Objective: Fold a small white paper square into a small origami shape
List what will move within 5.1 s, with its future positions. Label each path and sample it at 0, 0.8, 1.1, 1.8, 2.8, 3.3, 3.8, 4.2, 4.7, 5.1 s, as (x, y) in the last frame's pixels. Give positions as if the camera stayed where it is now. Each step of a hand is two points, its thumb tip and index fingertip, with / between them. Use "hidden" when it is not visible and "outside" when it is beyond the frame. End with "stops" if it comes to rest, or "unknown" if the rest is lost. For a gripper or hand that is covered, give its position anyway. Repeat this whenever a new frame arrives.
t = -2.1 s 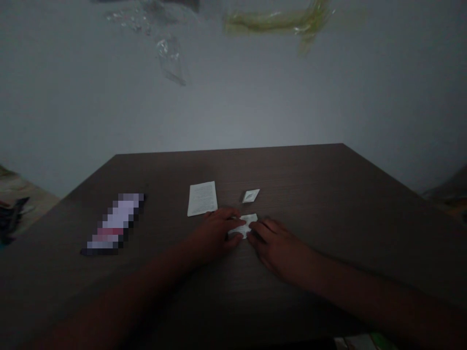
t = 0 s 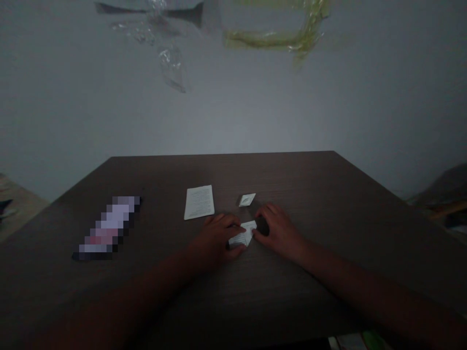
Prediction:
left hand: (241, 246)/(245, 235) (233, 246)/(242, 235) (231, 251)/(241, 237) (226, 238)/(239, 245) (233, 235)/(238, 239) (234, 235)/(237, 236) (235, 240)/(239, 239) stops
right hand: (256, 228)/(255, 219) (253, 236)/(247, 237) (252, 243)/(244, 247) (252, 247)/(244, 248) (251, 254)/(248, 255) (251, 248)/(244, 249) (250, 247)/(243, 245) (249, 248)/(243, 247) stops

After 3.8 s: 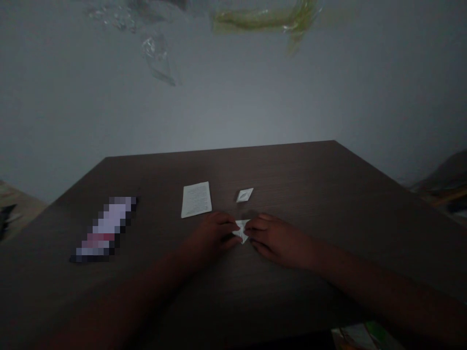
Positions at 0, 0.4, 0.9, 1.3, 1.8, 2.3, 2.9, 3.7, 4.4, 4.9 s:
right hand: (249, 242)/(243, 241) (249, 243)/(243, 242) (251, 244)/(242, 245) (251, 244)/(243, 245) (250, 244)/(245, 246) (252, 245)/(243, 247) (254, 241)/(238, 242) (251, 242)/(241, 239) (254, 243)/(238, 245) (254, 247)/(240, 250)

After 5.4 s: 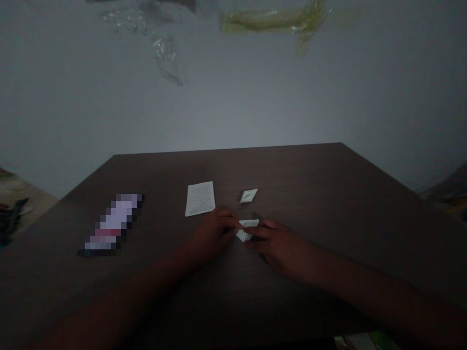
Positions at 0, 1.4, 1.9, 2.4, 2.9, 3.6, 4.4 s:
white origami paper: (247, 229) (245, 231) (245, 229) (245, 228) (246, 244) stops
left hand: (229, 229)/(242, 231) (227, 234)/(241, 232) (242, 245)/(242, 234) (230, 233)/(242, 232) (233, 238)/(246, 242) (236, 248)/(247, 242) (239, 250)/(247, 242)
right hand: (256, 250)/(244, 252) (258, 242)/(247, 244) (256, 242)/(248, 245) (254, 248)/(253, 254) (256, 238)/(247, 243) (253, 250)/(249, 246) (251, 251)/(245, 248)

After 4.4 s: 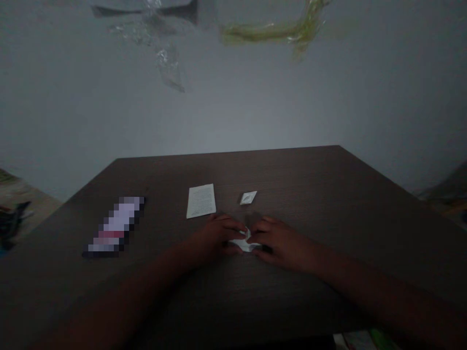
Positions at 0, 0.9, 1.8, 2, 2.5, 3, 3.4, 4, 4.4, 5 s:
left hand: (240, 251)/(247, 243) (236, 250)/(246, 242) (238, 248)/(245, 242) (237, 244)/(244, 243) (228, 254)/(243, 244) (225, 255)/(237, 252) (227, 253)/(226, 261) (231, 239)/(238, 239) (236, 251)/(241, 243) (234, 234)/(235, 238)
right hand: (252, 252)/(245, 249) (250, 258)/(246, 256) (250, 253)/(242, 244) (249, 255)/(243, 244) (249, 251)/(244, 243) (250, 252)/(244, 243) (250, 250)/(244, 243) (248, 246)/(245, 245) (246, 244)/(245, 247) (249, 231)/(246, 231)

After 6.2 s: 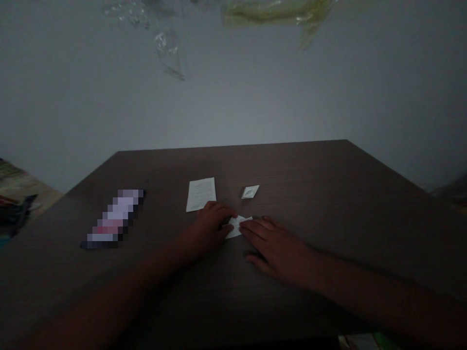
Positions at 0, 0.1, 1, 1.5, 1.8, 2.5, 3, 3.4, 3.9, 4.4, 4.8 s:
white origami paper: (237, 226) (237, 226) (249, 224) (248, 227) (247, 227) (248, 227) (252, 224) (252, 225) (251, 224) (255, 230) (255, 232)
left hand: (226, 226)/(235, 220) (226, 227)/(235, 220) (230, 240)/(250, 235) (227, 240)/(246, 238) (229, 240)/(244, 237) (228, 241)/(250, 228) (227, 243)/(248, 229) (228, 243)/(249, 229) (230, 244)/(249, 229) (238, 243)/(253, 236) (242, 234)/(253, 232)
right hand: (245, 257)/(234, 234) (244, 257)/(235, 234) (260, 232)/(240, 229) (256, 233)/(243, 223) (253, 238)/(244, 221) (251, 240)/(244, 220) (257, 234)/(249, 227) (260, 229)/(250, 220) (258, 233)/(253, 210) (259, 220)/(252, 207) (257, 221)/(252, 207)

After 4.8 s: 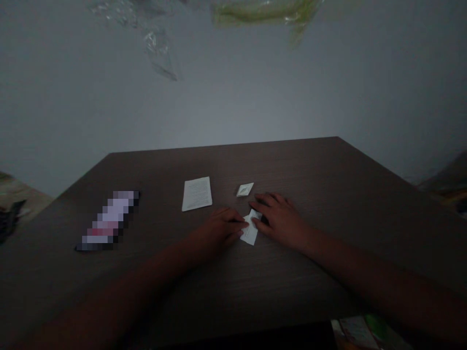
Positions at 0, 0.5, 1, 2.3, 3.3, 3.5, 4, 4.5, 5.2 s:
white origami paper: (251, 228) (250, 228) (249, 230) (251, 232) (254, 217) (249, 216) (245, 222) (244, 220) (241, 220)
left hand: (239, 231)/(249, 229) (236, 232)/(249, 230) (239, 233)/(245, 229) (239, 240)/(247, 234) (240, 233)/(243, 222) (241, 238)/(243, 226) (237, 232)/(241, 227) (235, 229)/(236, 233) (235, 224)/(236, 227)
right hand: (252, 218)/(247, 205) (243, 235)/(241, 209) (254, 219)/(249, 200) (257, 213)/(257, 210) (254, 230)/(250, 225) (250, 239)/(243, 229) (252, 235)/(244, 226) (252, 227)/(248, 232) (247, 235)/(240, 234)

